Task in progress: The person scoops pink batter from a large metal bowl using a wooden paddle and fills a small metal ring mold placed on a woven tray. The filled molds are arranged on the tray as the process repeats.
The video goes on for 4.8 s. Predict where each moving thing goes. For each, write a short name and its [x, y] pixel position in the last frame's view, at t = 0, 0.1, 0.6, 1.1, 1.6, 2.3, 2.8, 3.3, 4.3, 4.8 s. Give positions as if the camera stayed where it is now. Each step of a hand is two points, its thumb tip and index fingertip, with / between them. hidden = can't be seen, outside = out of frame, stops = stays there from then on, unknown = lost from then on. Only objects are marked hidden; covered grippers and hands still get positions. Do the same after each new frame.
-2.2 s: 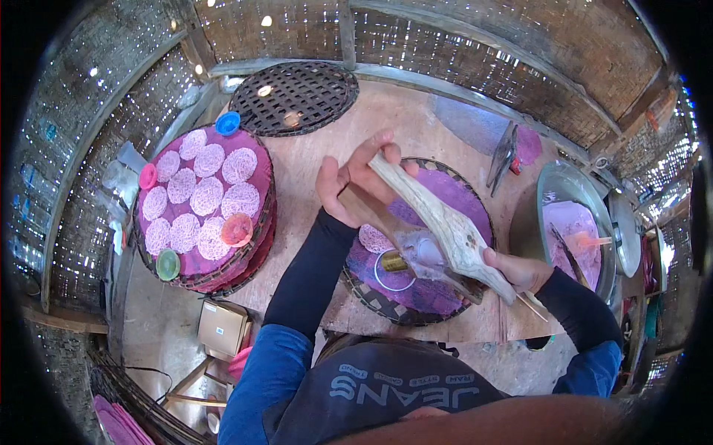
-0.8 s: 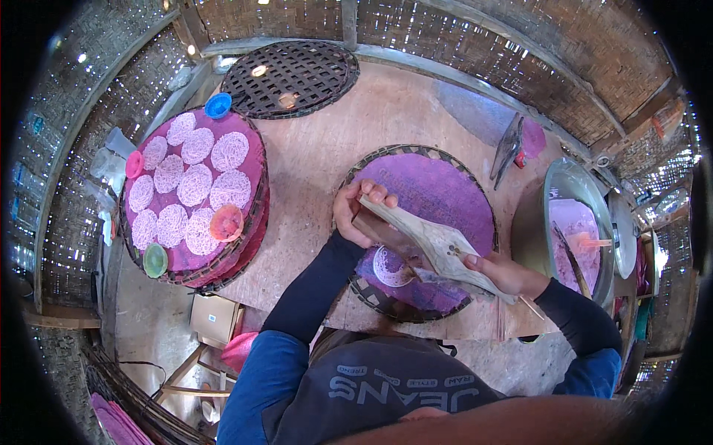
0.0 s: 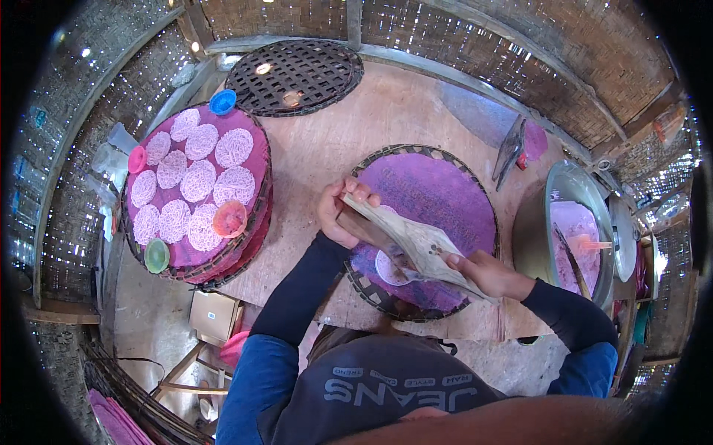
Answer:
pale wooden press handle with white plunger: [421, 245] [426, 242] [436, 238] [454, 234] [416, 231] [316, 210] [329, 196] [354, 191] [316, 190] [424, 221]
brown wooden press handle with brass barrel: [397, 251] [401, 251] [410, 248] [427, 240] [390, 241] [299, 238] [312, 223] [337, 222] [303, 222] [393, 234]
small white ring mold: [396, 265] [396, 265] [396, 265] [396, 265] [396, 265] [394, 263] [436, 275] [409, 276] stops
left hand: [335, 181]/[345, 190] [340, 176]/[349, 185] [345, 157]/[371, 168] [394, 234]/[393, 228] [407, 259]/[404, 211] [333, 233]/[306, 203] [345, 228]/[326, 194] [375, 224]/[352, 188] [338, 222]/[313, 191] [421, 248]/[415, 217]
right hand: [449, 256]/[466, 285] [452, 253]/[473, 284] [460, 255]/[467, 282] [475, 261]/[462, 274] [450, 258]/[433, 276] [392, 287]/[415, 234] [425, 298]/[457, 249] [421, 253]/[423, 234] [494, 235]/[496, 228] [502, 262]/[497, 244]

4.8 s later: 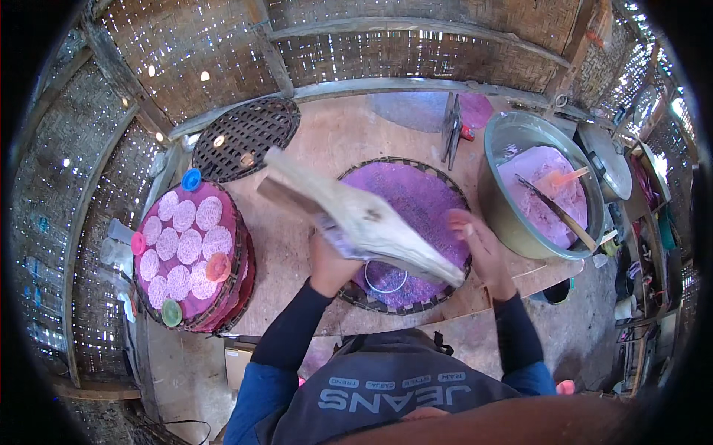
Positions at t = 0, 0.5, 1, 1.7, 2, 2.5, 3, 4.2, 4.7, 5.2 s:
pale wooden press handle with white plunger: [368, 219] [405, 237] [390, 251] [408, 244] [386, 247] [408, 244] [387, 228] [523, 238] [506, 228] [434, 205]
brown wooden press handle with brass barrel: [345, 239] [382, 254] [374, 267] [391, 260] [372, 264] [390, 260] [364, 249] [367, 275] [374, 278] [352, 247]
left hand: [374, 243]/[359, 218] [274, 179]/[312, 170] [302, 218]/[313, 228] [325, 215]/[332, 225] [303, 218]/[308, 228] [322, 208]/[349, 197] [403, 253]/[404, 222] [389, 286]/[395, 247] [396, 290]/[402, 251] [377, 236]/[371, 203]
right hand: [461, 230]/[454, 216] [446, 248]/[437, 278] [415, 254]/[435, 284] [430, 246]/[465, 268] [407, 253]/[437, 272] [432, 248]/[443, 280] [416, 243]/[439, 251] [590, 202]/[603, 197] [566, 198]/[577, 192] [494, 189]/[489, 192]

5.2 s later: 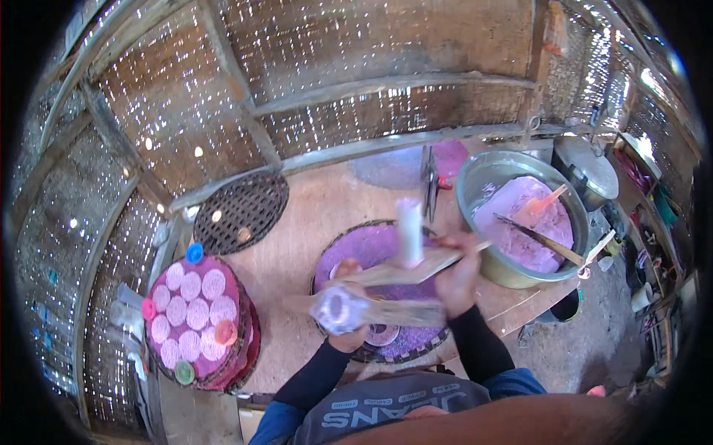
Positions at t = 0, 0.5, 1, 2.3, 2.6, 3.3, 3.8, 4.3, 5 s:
pale wooden press handle with white plunger: [410, 261] [365, 274] [370, 277] [370, 277] [311, 240] [327, 238] [321, 235] [334, 230] [394, 227]
brown wooden press handle with brass barrel: [340, 309] [292, 289] [294, 290] [297, 289] [245, 285] [268, 280] [265, 274] [275, 270] [434, 230]
long narrow wooden paddle: [543, 239] [543, 239] [543, 239] [543, 239] [539, 236] [540, 179] [522, 197] [518, 235] [476, 240]
left hand: [359, 298]/[353, 269] [313, 297]/[304, 272] [319, 294]/[308, 273] [323, 291]/[315, 274] [281, 264]/[270, 258] [294, 256]/[283, 257] [287, 254]/[277, 256] [299, 247]/[291, 249] [437, 232]/[432, 214]
right hand: [466, 235]/[462, 238] [422, 284]/[411, 273] [413, 297]/[395, 284] [420, 294]/[403, 272] [540, 235]/[541, 222] [537, 181]/[539, 182] [516, 201]/[517, 200] [511, 241]/[509, 238] [501, 245]/[495, 232]

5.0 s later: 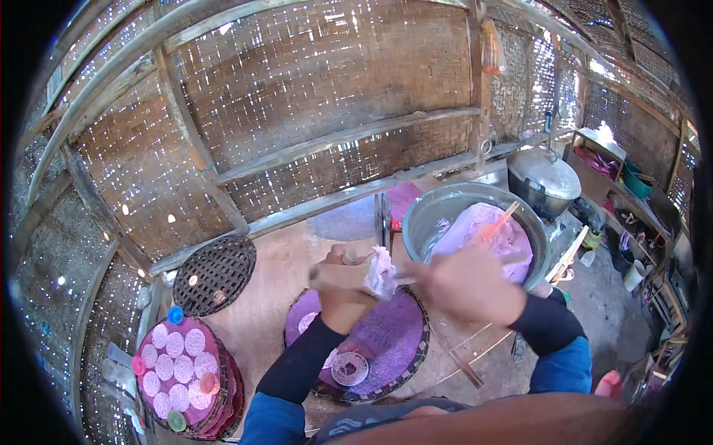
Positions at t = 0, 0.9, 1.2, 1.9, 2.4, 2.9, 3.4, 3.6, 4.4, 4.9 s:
pale wooden press handle with white plunger: [340, 278] [309, 267] [365, 314] [382, 301] [361, 317] [354, 336] [352, 342] [352, 345] [387, 328] [334, 341]
brown wooden press handle with brass barrel: [377, 276] [299, 260] [280, 282] [325, 349] [346, 340] [339, 354] [337, 357] [337, 359] [364, 341] [316, 354]
long narrow wooden paddle: [418, 278] [454, 258] [506, 264] stops
left hand: [380, 277]/[372, 262] [316, 263]/[308, 259] [295, 284]/[303, 277] [350, 357]/[342, 343] [365, 360]/[362, 326] [273, 310]/[288, 312] [276, 321]/[286, 327] [278, 325]/[288, 331] [347, 364]/[349, 354] [337, 356]/[322, 330]
right hand: [437, 280]/[430, 269] [471, 289]/[472, 281] [408, 286]/[383, 302] [382, 349]/[381, 292] [391, 346]/[378, 346] [386, 339]/[390, 363] [379, 343]/[398, 365] [379, 344]/[400, 368] [405, 339]/[409, 354] [370, 342]/[365, 362]

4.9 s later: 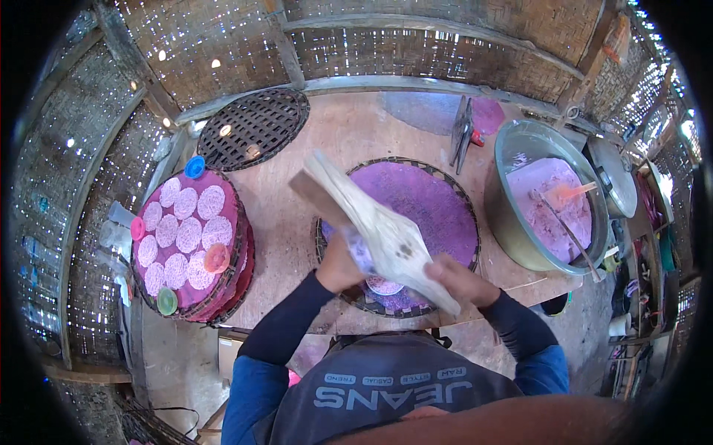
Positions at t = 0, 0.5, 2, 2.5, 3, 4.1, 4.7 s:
pale wooden press handle with white plunger: [390, 239] [282, 216] [335, 217] [473, 211] [449, 210] [380, 236] [399, 238]
brown wooden press handle with brass barrel: [362, 249] [277, 246] [317, 240] [443, 211] [421, 216] [360, 250] [381, 253]
small white ring mold: [384, 277] [386, 277] [375, 264] stops
left hand: [389, 259]/[381, 222] [312, 242]/[285, 218] [349, 249]/[340, 224] [390, 321]/[389, 308] [321, 277]/[326, 266] [292, 199]/[303, 209] [314, 206]/[321, 216]
right hand: [432, 255]/[410, 274] [391, 300]/[389, 255] [430, 276]/[439, 227] [456, 281]/[446, 264] [448, 276]/[441, 269] [404, 239]/[416, 268] [417, 242]/[445, 266]

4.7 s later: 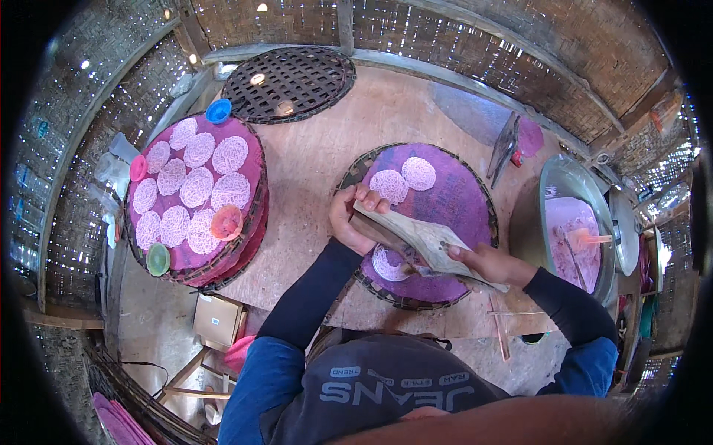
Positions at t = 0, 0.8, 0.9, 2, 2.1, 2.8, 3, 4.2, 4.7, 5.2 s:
pale wooden press handle with white plunger: [432, 243] [416, 239] [414, 238] [438, 227] [440, 224] [344, 202] [341, 206] [327, 194] [325, 192] [319, 190]
brown wooden press handle with brass barrel: [410, 254] [394, 249] [391, 248] [415, 232] [416, 228] [320, 223] [316, 228] [309, 219] [309, 218] [302, 216]
small white ring mold: [393, 261] [393, 261] [393, 261] [393, 261] [393, 261] [389, 258] [390, 259] [409, 242] [395, 261] [431, 220]
left hand: [348, 187]/[355, 199] [331, 186]/[336, 199] [330, 182]/[336, 196] [379, 264]/[383, 245] [373, 265]/[379, 244] [365, 224]/[354, 198] [360, 226]/[349, 200] [348, 211]/[333, 190] [347, 210]/[331, 189] [340, 207]/[322, 187]
right hand: [450, 251]/[465, 279] [434, 253]/[458, 278] [433, 250]/[455, 277] [455, 246]/[447, 267] [455, 243]/[446, 263] [401, 247]/[398, 231] [400, 248]/[395, 234] [408, 270]/[425, 209] [398, 289]/[411, 234] [423, 248]/[449, 193]

